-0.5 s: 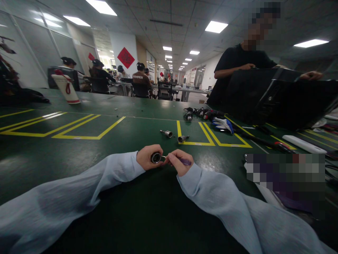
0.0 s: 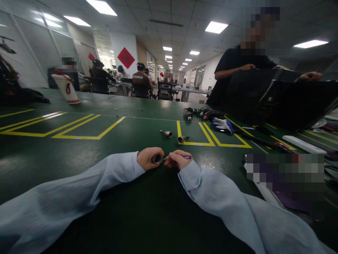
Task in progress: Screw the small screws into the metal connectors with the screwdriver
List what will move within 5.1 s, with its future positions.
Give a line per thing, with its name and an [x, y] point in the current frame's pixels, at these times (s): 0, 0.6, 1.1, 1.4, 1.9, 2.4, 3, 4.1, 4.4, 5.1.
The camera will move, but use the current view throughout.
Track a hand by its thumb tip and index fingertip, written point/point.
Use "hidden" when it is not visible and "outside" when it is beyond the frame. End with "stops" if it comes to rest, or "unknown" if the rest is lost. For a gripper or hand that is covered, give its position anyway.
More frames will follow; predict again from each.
purple-handled screwdriver: [178, 158] [177, 158] [176, 164] [178, 160] [178, 159] [178, 157] [185, 155] hidden hidden [220, 140]
round metal connector: [157, 159] [154, 156] [156, 158] [156, 159] [155, 158] [154, 153] [157, 152] [189, 147] [198, 146] [198, 146]
left hand: [162, 162]/[160, 161] [162, 158]/[157, 159] [163, 161]/[160, 161] [163, 161]/[160, 161] [163, 160]/[159, 160] [162, 157]/[158, 156] [164, 155]/[162, 154] [205, 151]/[206, 144] [175, 134]/[175, 126] [169, 147]/[174, 149]
right hand: [168, 154]/[167, 159] [167, 153]/[166, 158] [165, 160]/[162, 165] [166, 156]/[165, 162] [166, 155]/[165, 161] [169, 153]/[166, 157] [178, 148]/[177, 154] [212, 132]/[210, 133] [212, 130]/[212, 130] [210, 133]/[209, 135]

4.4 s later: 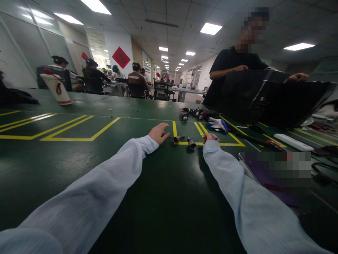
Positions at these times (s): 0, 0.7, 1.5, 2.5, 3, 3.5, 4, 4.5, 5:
purple-handled screwdriver: hidden [213, 139] [183, 170] [180, 174] [184, 177] [183, 175] [184, 191] [179, 207] [181, 207]
round metal connector: hidden hidden [153, 199] [155, 203] [151, 192] [153, 185] [153, 186] stops
left hand: [170, 134]/[170, 127] [163, 148]/[168, 149] [153, 212]/[166, 193] [148, 214]/[156, 199] [153, 203]/[160, 190] [154, 195]/[163, 178] [155, 190]/[161, 178] [154, 190]/[160, 180] [156, 187]/[160, 178]
right hand: [206, 130]/[206, 130] [203, 133]/[202, 134] [172, 165]/[171, 169] [170, 171]/[170, 173] [172, 175]/[177, 188] [175, 167]/[178, 181] [171, 192]/[169, 198] [164, 208]/[160, 210] [164, 206]/[161, 210]

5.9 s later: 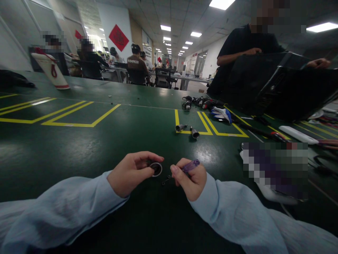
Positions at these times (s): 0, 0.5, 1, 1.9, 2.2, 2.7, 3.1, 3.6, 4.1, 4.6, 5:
purple-handled screwdriver: [184, 170] [183, 164] [190, 170] [184, 193] [182, 191] [187, 158] [186, 157] [192, 168] [186, 180] [185, 192] [187, 181]
round metal connector: [155, 169] [158, 167] [158, 166] [156, 171] [156, 171] [156, 167] [156, 166] [159, 168] [157, 170] [157, 171] [152, 153]
left hand: [160, 170]/[163, 161] [161, 172]/[164, 158] [163, 170]/[164, 158] [163, 169]/[165, 162] [162, 170]/[165, 163] [160, 172]/[163, 160] [160, 170]/[161, 158] [162, 170]/[163, 159] [158, 169]/[166, 163] [157, 169]/[168, 164] [154, 152]/[158, 146]
right hand: [173, 168]/[174, 179] [170, 163]/[174, 176] [178, 169]/[174, 177] [169, 191]/[166, 191] [169, 191]/[166, 192] [177, 155]/[178, 166] [177, 151]/[180, 162] [178, 167]/[174, 175] [172, 179]/[169, 183] [169, 191]/[166, 190] [173, 179]/[169, 176]

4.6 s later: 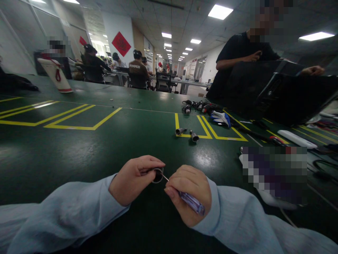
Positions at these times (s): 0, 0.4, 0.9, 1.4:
purple-handled screwdriver: [183, 195] [185, 184] [180, 136] [171, 128]
round metal connector: [156, 175] [152, 157] [148, 126] [154, 123]
left hand: [157, 172]/[168, 168] [154, 156]/[158, 150] [151, 130]/[151, 122] [158, 128]/[159, 122]
right hand: [168, 194]/[165, 193] [172, 183]/[168, 180] [174, 131]/[170, 135] [166, 126]/[166, 128]

